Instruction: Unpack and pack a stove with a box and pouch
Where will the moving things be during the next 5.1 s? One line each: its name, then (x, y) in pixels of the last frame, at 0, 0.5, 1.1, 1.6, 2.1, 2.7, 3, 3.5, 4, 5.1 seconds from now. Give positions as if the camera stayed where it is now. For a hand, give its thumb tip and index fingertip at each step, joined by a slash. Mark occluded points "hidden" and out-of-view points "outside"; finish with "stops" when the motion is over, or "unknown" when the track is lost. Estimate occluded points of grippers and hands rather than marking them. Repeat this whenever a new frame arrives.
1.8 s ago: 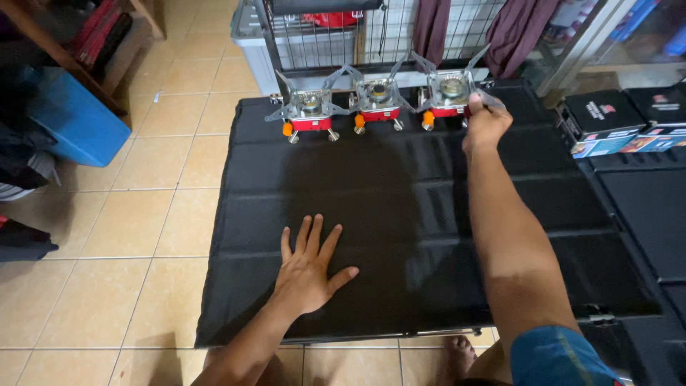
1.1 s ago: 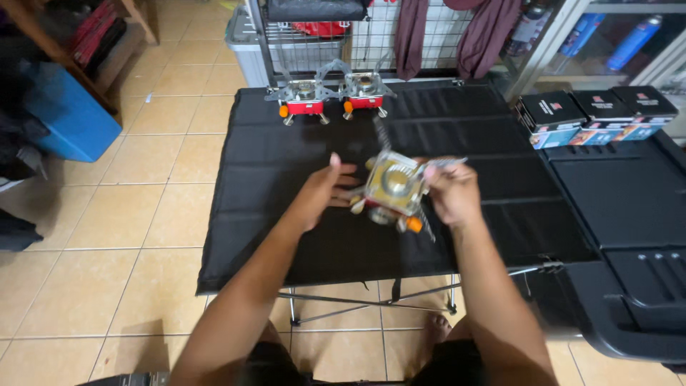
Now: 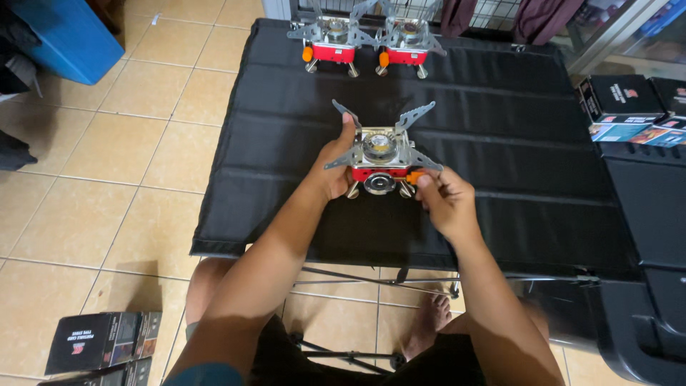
red portable camping stove: (381, 157) (381, 157) (380, 157) (387, 155) (392, 150) (394, 148) (387, 153) (385, 152) (384, 131) (377, 146)
left hand: (350, 114)/(372, 139) (353, 114)/(376, 140) (356, 113)/(376, 142) (356, 114)/(381, 139) (362, 111)/(384, 141) (365, 112)/(380, 137) (370, 116)/(381, 139) (366, 118)/(379, 138) (358, 109)/(364, 106) (345, 122)/(362, 107)
right hand: (423, 179)/(420, 174) (419, 178)/(416, 178) (410, 194)/(417, 176) (418, 184)/(426, 168) (439, 157)/(438, 188) (431, 165)/(437, 154) (430, 168)/(424, 183) (413, 176)/(417, 163) (417, 170)/(433, 145) (398, 190)/(400, 170)

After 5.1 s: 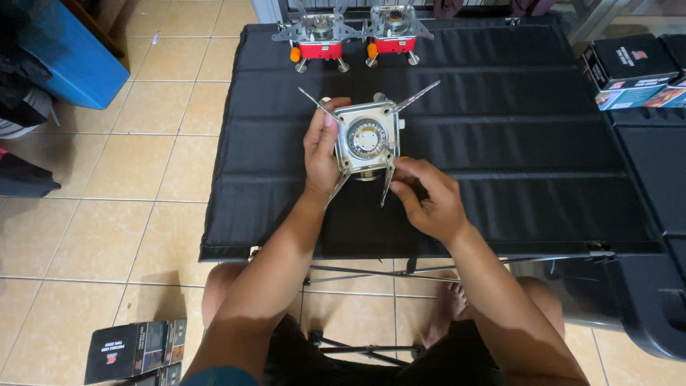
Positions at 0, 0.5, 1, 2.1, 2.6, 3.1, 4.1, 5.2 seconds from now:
red portable camping stove: (367, 139) (377, 148) (381, 154) (385, 149) (396, 139) (407, 146) (403, 189) (391, 170)
left hand: (332, 119)/(348, 101) (343, 124)/(364, 104) (349, 128)/(368, 110) (353, 128)/(366, 110) (365, 128)/(368, 104) (381, 143)/(387, 119) (398, 159)/(410, 147) (374, 138)/(390, 127)
right hand: (392, 181)/(391, 161) (390, 182)/(403, 163) (411, 183)/(431, 163) (382, 182)/(396, 164) (379, 187)/(383, 176) (409, 164)/(423, 180) (445, 155)/(444, 120) (420, 160)/(427, 160)

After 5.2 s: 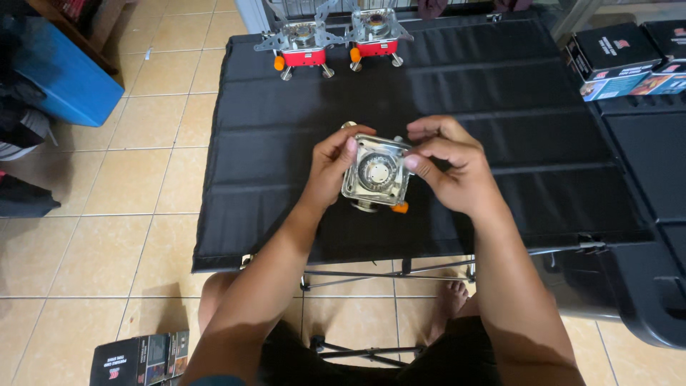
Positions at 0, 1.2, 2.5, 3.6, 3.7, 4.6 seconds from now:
red portable camping stove: (376, 172) (368, 161) (360, 153) (346, 156) (346, 154) (345, 148)
left hand: (358, 141)/(374, 130) (332, 121)/(361, 121) (329, 137)/(340, 123) (318, 136)/(333, 133) (321, 130)/(336, 129) (314, 131)/(327, 133)
right hand: (403, 160)/(410, 160) (380, 198)/(399, 114) (394, 159)/(401, 123) (377, 163)/(384, 148) (374, 166)/(379, 144) (371, 169)/(361, 154)

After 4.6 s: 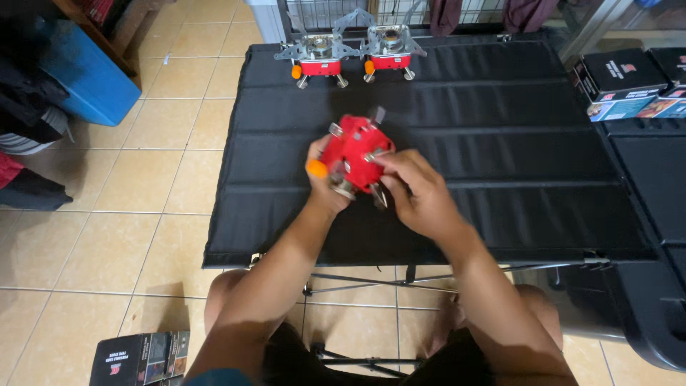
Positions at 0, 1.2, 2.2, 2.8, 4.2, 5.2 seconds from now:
red portable camping stove: (356, 155) (363, 157) (364, 169) (367, 162) (371, 161) (290, 146)
left hand: (326, 138)/(339, 140) (341, 138)/(349, 129) (349, 149)/(366, 141) (355, 150)/(354, 132) (375, 163)/(363, 125) (321, 117)/(283, 88)
right hand: (381, 176)/(373, 161) (357, 193)/(368, 174) (396, 166)/(401, 156) (384, 166)/(390, 161) (390, 157)/(396, 155) (398, 164)/(412, 141)

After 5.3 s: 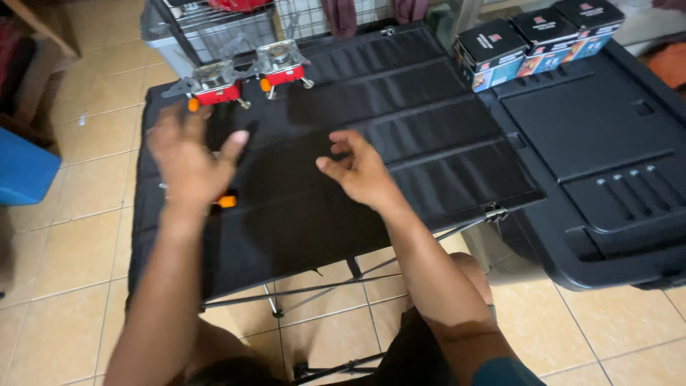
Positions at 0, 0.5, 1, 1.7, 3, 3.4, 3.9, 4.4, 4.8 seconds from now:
black cardboard stove box: (490, 54) (490, 54) (485, 55) (491, 50) (314, 169) (299, 169) (299, 176) (301, 177) (294, 186)
left hand: (240, 135)/(206, 110) (356, 165)/(343, 144) (359, 166)/(345, 144) (358, 165)/(345, 144) (320, 214)/(278, 128) (311, 222)/(273, 127) (314, 232)/(281, 130) (310, 231)/(280, 135) (301, 229)/(273, 137)
right hand: (322, 162)/(334, 139) (446, 97)/(465, 91) (493, 49)/(505, 71) (495, 44)/(513, 69) (330, 189)/(323, 144) (323, 197)/(314, 181) (339, 212)/(303, 162) (339, 217)/(310, 161) (339, 176)/(325, 155)

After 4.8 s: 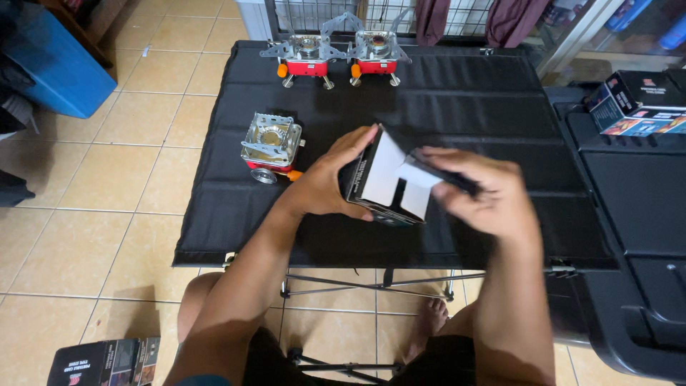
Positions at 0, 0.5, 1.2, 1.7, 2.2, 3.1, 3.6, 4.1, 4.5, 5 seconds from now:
black cardboard stove box: (390, 184) (398, 184) (398, 173) (407, 175) (419, 175) (431, 184) (430, 185) (421, 177) (395, 161) (399, 174)
dark gray fabric pouch: hidden hidden hidden (412, 172) (410, 169) hidden hidden (411, 168) (463, 141) (466, 158)
white instruction leaflet: hidden hidden hidden hidden hidden hidden hidden hidden (442, 109) (430, 125)
left hand: (372, 226)/(374, 129) (379, 242)/(381, 134) (396, 226)/(378, 126) (397, 229)/(411, 156) (415, 228)/(407, 181) (424, 227)/(426, 208) (426, 236)/(432, 214) (421, 226)/(419, 187) (406, 216)/(377, 133) (408, 132)/(409, 116)
right hand: (433, 188)/(428, 163) (435, 144)/(437, 120) (398, 188)/(418, 134) (477, 155)/(476, 124) (403, 196)/(413, 143) (406, 199)/(408, 173) (413, 199)/(403, 177) (417, 194)/(415, 155) (463, 141)/(498, 116) (465, 160)/(496, 119)

